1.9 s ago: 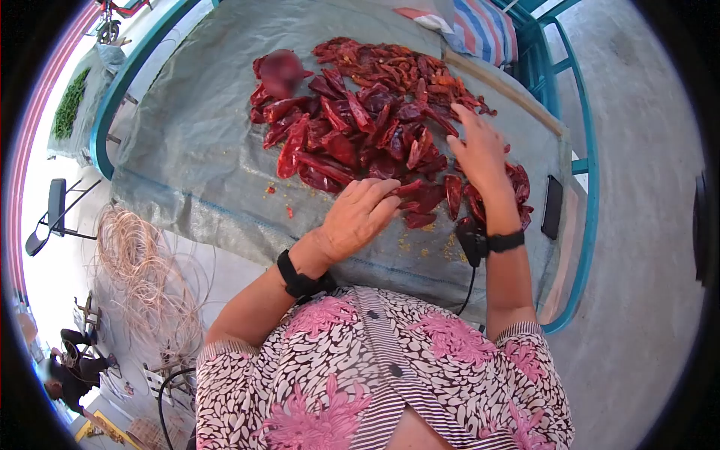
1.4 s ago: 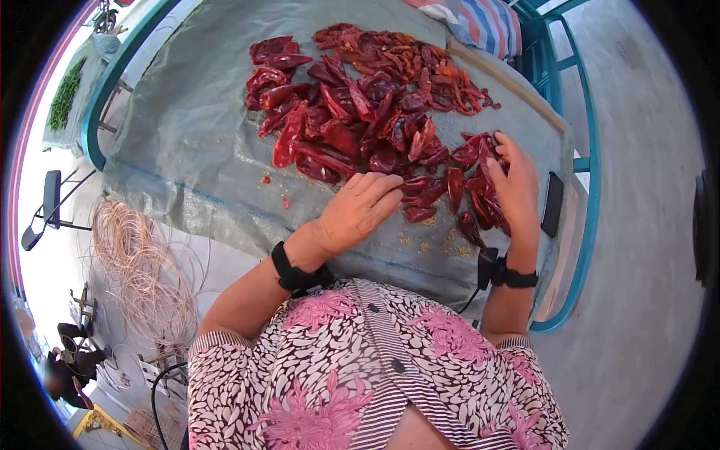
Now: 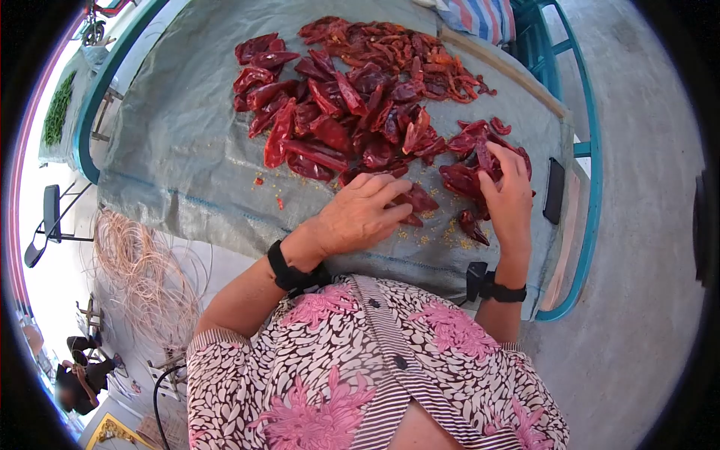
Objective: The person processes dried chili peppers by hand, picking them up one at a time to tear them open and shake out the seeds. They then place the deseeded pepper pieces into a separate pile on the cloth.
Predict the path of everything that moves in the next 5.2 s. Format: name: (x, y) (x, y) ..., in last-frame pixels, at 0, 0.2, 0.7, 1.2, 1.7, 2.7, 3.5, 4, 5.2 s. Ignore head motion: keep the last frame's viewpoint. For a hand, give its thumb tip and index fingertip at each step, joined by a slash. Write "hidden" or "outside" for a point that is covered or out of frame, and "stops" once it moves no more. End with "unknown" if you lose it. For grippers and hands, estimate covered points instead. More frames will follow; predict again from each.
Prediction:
red chili pepper with pale patch: (415, 130) (415, 130) (415, 130) (419, 126) (480, 155) hidden hidden hidden hidden
left hand: (393, 226)/(409, 206) (394, 216)/(405, 195) (379, 183)/(384, 157) (387, 181)/(390, 154) (383, 179)/(388, 147) (363, 171)/(386, 152) (355, 170)/(378, 148) (361, 170)/(381, 155) (398, 198)/(410, 176)
right hand: (483, 174)/(489, 145) (436, 165)/(441, 125) (484, 164)/(490, 143) (425, 160)/(432, 117) (477, 170)/(492, 140) (449, 172)/(465, 141) (470, 165)/(481, 140) (472, 173)/(487, 148) (426, 209)/(432, 175)

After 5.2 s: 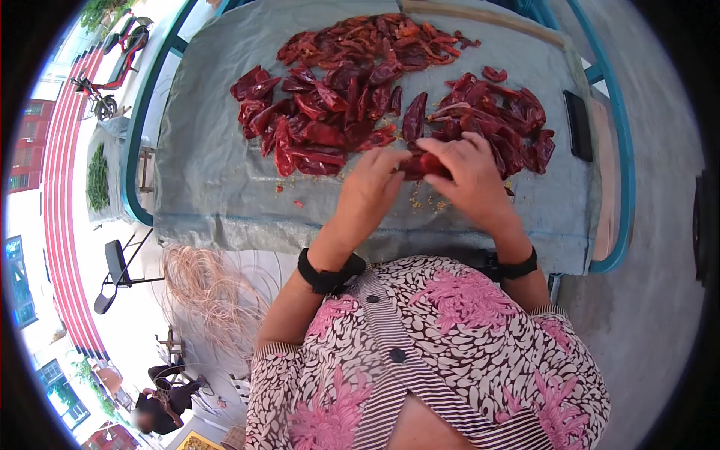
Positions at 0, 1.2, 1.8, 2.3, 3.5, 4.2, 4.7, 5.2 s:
bunch of dark red chili peppers: hidden hidden hidden (375, 103) (390, 121) (411, 153) (411, 155) (406, 149)
left hand: (400, 178)/(401, 153) (357, 150)/(357, 129) (404, 188)/(398, 164) (393, 189)/(396, 169) (340, 164)/(328, 148) (384, 182)/(374, 167) (362, 151)/(354, 134) (347, 180)/(355, 157)
right hand: (431, 181)/(422, 146) (426, 121)/(410, 115) (414, 127)/(399, 102) (386, 111)/(367, 101) (392, 139)/(388, 109) (410, 166)/(402, 140) (418, 161)/(406, 141) (409, 153)/(399, 139)

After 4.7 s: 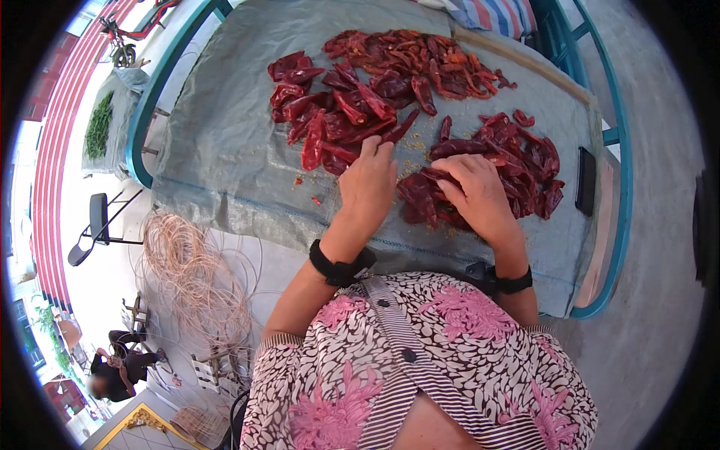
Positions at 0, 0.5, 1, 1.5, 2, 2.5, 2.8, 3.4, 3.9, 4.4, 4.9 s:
flat dark red chili pepper: (336, 164) (336, 164) (372, 164) hidden hidden hidden hidden hidden hidden hidden hidden
smooth red chili pepper: (369, 132) (369, 132) (369, 132) (369, 132) (378, 141) (414, 178) (413, 182) hidden hidden hidden hidden
left hand: (393, 163)/(388, 144) (374, 187)/(388, 167) (358, 173)/(360, 162) (369, 166)/(369, 153) (364, 167)/(370, 155) (391, 194)/(395, 185) (371, 185)/(381, 171) (360, 184)/(375, 174) (384, 190)/(388, 170) (361, 160)/(359, 139) (379, 173)/(386, 159)
right hand: (445, 184)/(439, 164) (439, 175)/(433, 160) (428, 124)/(422, 101) (442, 115)/(445, 98) (438, 113)/(443, 99) (441, 177)/(436, 158) (427, 189)/(430, 173) (440, 183)/(432, 148) (450, 171)/(448, 144) (448, 167)/(454, 156) (428, 181)/(427, 150)

